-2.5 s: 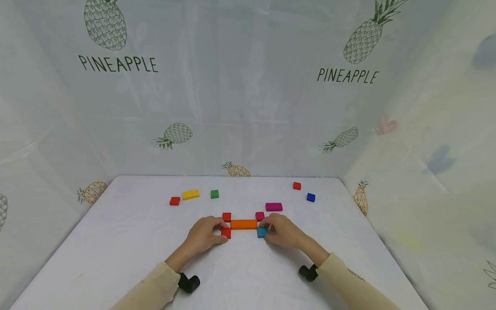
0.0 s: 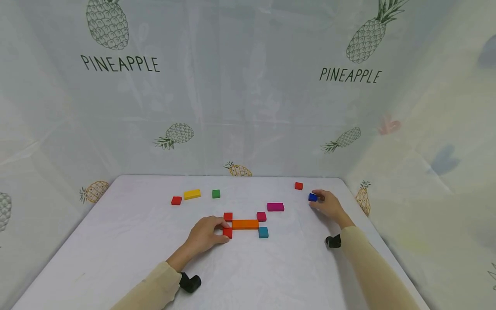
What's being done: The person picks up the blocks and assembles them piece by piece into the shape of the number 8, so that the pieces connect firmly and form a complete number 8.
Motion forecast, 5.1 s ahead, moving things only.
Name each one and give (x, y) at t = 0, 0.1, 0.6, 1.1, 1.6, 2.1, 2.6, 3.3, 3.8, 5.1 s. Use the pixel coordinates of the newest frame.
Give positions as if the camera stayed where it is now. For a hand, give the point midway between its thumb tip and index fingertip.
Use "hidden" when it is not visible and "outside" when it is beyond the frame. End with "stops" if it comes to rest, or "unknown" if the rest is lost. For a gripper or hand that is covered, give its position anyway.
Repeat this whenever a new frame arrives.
dark blue square block: (312, 197) (313, 197) (312, 198) (311, 199) (306, 203) (300, 209) (293, 217) (279, 234) (266, 241) (262, 243)
right hand: (315, 200) (315, 200) (316, 201) (314, 202) (310, 206) (303, 212) (296, 221) (280, 239) (267, 247) (263, 249)

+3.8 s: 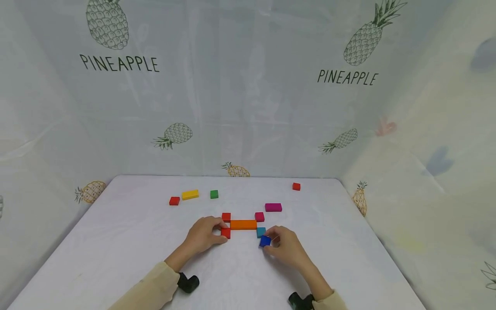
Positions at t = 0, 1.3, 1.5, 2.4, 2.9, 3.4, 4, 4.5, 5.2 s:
left hand: (227, 239) (227, 239) (227, 239) (227, 239) (227, 239) (227, 237) (199, 210) (176, 202) (171, 204)

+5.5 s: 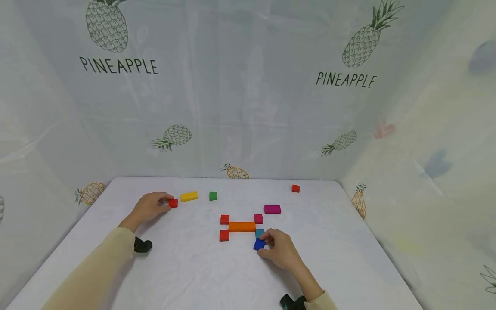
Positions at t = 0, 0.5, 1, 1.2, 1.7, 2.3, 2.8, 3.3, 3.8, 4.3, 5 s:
red square block: (173, 203) (171, 203) (175, 209) (177, 212) (189, 221) (206, 232) (215, 242) (223, 247) (228, 247) stops
left hand: (169, 206) (168, 207) (172, 212) (174, 215) (187, 226) (203, 238) (214, 247) (223, 254) stops

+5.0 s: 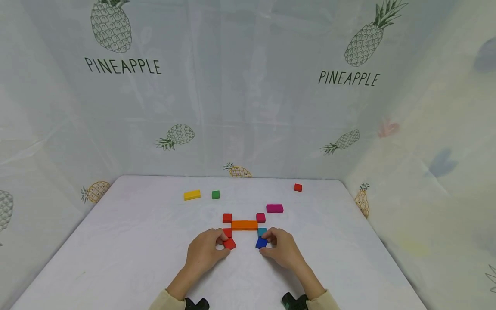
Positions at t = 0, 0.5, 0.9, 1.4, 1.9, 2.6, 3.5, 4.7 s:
magenta rectangular block: (274, 208) (274, 208) (274, 208) (274, 208) (274, 208) (274, 208) (273, 209) (263, 217)
right hand: (262, 249) (262, 249) (262, 249) (262, 249) (273, 226) (278, 212) (278, 212) (265, 222)

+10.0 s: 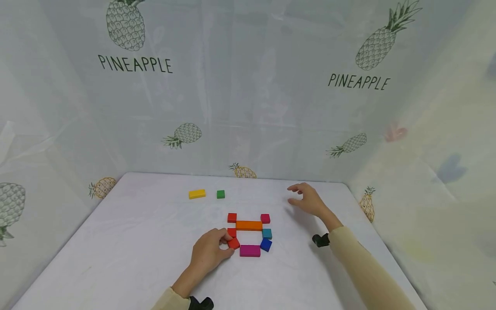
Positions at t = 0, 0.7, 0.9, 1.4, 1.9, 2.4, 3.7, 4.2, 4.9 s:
red square block: (303, 190) (303, 190) (303, 189) (302, 191) (292, 193) (274, 199) (261, 209) stops
right hand: (291, 197) (303, 190) (304, 191) (304, 195) (294, 196) (277, 201) (261, 212) stops

